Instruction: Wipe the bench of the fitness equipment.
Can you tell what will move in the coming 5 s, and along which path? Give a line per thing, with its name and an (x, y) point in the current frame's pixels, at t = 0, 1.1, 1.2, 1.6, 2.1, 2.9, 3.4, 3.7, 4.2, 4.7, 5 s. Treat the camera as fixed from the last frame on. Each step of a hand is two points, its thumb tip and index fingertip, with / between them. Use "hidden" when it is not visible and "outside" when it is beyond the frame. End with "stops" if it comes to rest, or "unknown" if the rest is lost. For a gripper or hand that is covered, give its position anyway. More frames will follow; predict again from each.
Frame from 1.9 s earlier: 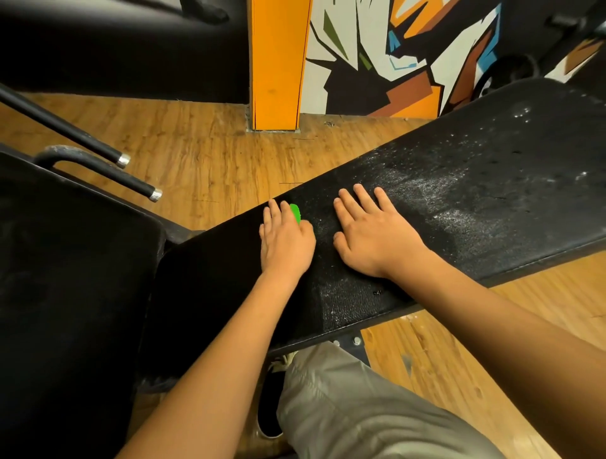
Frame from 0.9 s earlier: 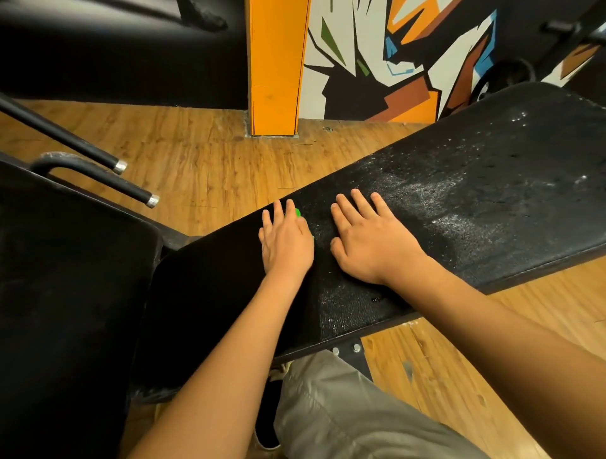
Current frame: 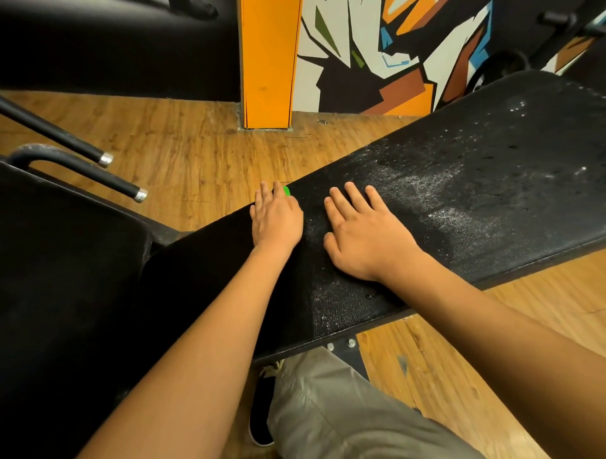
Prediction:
green cleaning sponge: (286, 192) (307, 240) (301, 219) (301, 242) (291, 182) (315, 254) (320, 260) (309, 209) (308, 219) (302, 185) (302, 203)
left hand: (287, 196)/(272, 180) (306, 241)/(290, 217) (300, 223)/(285, 203) (300, 246)/(285, 223) (290, 186)/(277, 173) (321, 260)/(299, 234) (320, 265)/(304, 234) (309, 212)/(295, 192) (306, 222)/(292, 199) (302, 189)/(288, 171) (302, 210)/(288, 188)
right hand: (327, 231)/(330, 193) (343, 230)/(346, 192) (342, 229)/(345, 192) (340, 229)/(344, 191) stops

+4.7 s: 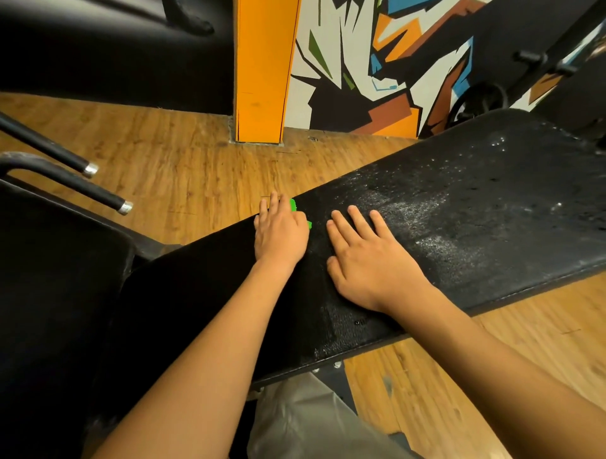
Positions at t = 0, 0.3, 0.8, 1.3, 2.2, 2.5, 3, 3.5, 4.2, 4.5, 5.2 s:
green cleaning sponge: (293, 205) (292, 223) (293, 269) (305, 288) (304, 239) (303, 225) (298, 207) (298, 205) (306, 253) (319, 301) (319, 256)
left hand: (293, 210)/(280, 191) (292, 231)/(278, 208) (294, 277)/(278, 249) (305, 297)/(291, 264) (304, 246)/(289, 221) (302, 229)/(287, 209) (299, 210)/(285, 193) (297, 209)/(283, 190) (308, 264)/(292, 237) (319, 312)/(302, 274) (317, 260)/(301, 234)
right hand: (330, 254)/(331, 216) (327, 253)/(331, 216) (327, 253)/(331, 216) (328, 255)/(330, 217) (342, 279)/(342, 240) (343, 282)/(343, 244) (346, 285)/(346, 248) (348, 284)/(348, 249) (356, 283)/(350, 246) (360, 282)/(352, 246) (383, 285)/(376, 253)

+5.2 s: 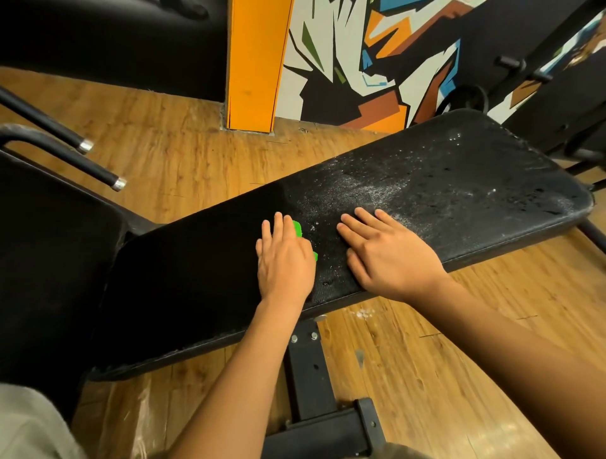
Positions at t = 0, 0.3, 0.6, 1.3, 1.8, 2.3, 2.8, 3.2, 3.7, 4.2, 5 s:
green cleaning sponge: (297, 230) (286, 194) (284, 184) (291, 259) (295, 219) (298, 215) (296, 190) (315, 249) (311, 214) (309, 207) (305, 203)
left hand: (295, 233)/(283, 211) (285, 195)/(272, 181) (285, 190)/(271, 173) (291, 268)/(277, 240) (295, 221)/(280, 202) (297, 216)/(283, 197) (297, 197)/(282, 180) (317, 257)/(299, 229) (312, 215)/(295, 196) (309, 210)/(293, 190) (304, 211)/(291, 191)

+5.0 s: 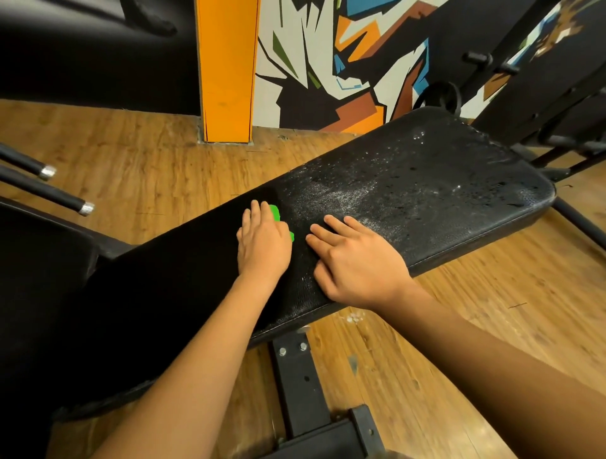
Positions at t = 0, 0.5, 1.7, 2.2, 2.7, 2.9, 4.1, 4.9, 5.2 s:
green cleaning sponge: (275, 214) (277, 256) hidden hidden hidden hidden hidden hidden hidden
left hand: (274, 222)/(260, 202) (281, 258)/(261, 234) (229, 291)/(212, 265) stops
right hand: (320, 265)/(318, 241) (319, 262)/(313, 237) (259, 286)/(265, 253) (268, 269)/(276, 238) (255, 220)/(263, 194) (253, 200)/(263, 179) (279, 249)/(285, 215) (266, 207)/(274, 180) (262, 195)/(270, 168)

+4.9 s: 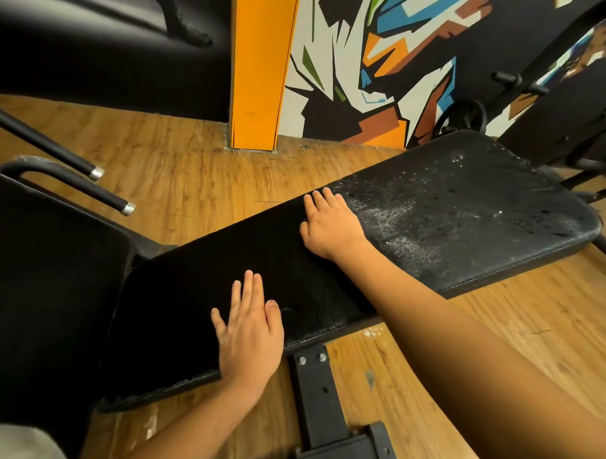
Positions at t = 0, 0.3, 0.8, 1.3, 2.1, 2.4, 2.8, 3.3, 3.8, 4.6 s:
green cleaning sponge: hidden hidden (364, 240) hidden hidden hidden hidden (353, 267) (358, 274) hidden
left hand: (268, 301)/(253, 272) (270, 301)/(255, 271) (269, 299)/(254, 272) (273, 294)/(253, 270) (273, 295)/(254, 271) (274, 297)/(255, 269) (274, 295)/(254, 269) (279, 292)/(254, 270) stops
right hand: (303, 219)/(311, 193) (299, 206)/(307, 181) (330, 274)/(336, 241) (339, 281)/(342, 248) (322, 244)/(329, 211) (309, 215)/(317, 186) (315, 226)/(323, 195) (349, 275)/(353, 236) (356, 282)/(358, 243) (316, 198)/(324, 174)

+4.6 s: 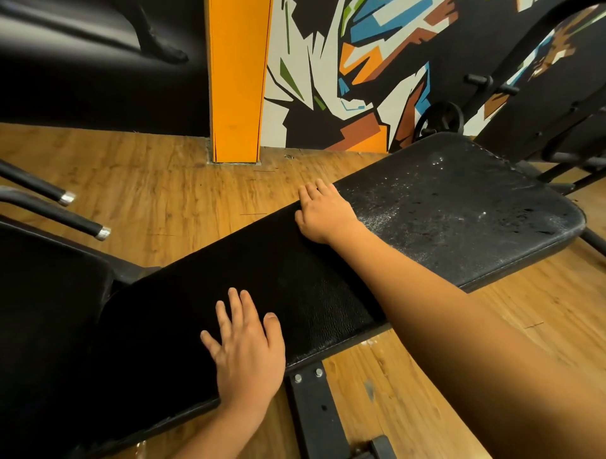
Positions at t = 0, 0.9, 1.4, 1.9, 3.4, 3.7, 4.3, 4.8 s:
left hand: (268, 315)/(240, 288) (266, 312)/(239, 289) (266, 313)/(240, 290) (265, 313)/(239, 288) (340, 307)/(326, 275) (343, 307)/(326, 273) (340, 306)/(326, 277) (343, 307)/(327, 272)
right hand: (298, 210)/(305, 185) (336, 265)/(339, 228) (342, 266)/(344, 229) (310, 209)/(318, 192) (360, 269)/(357, 232) (360, 264)/(359, 227) (336, 224)/(339, 197) (317, 204)/(323, 181)

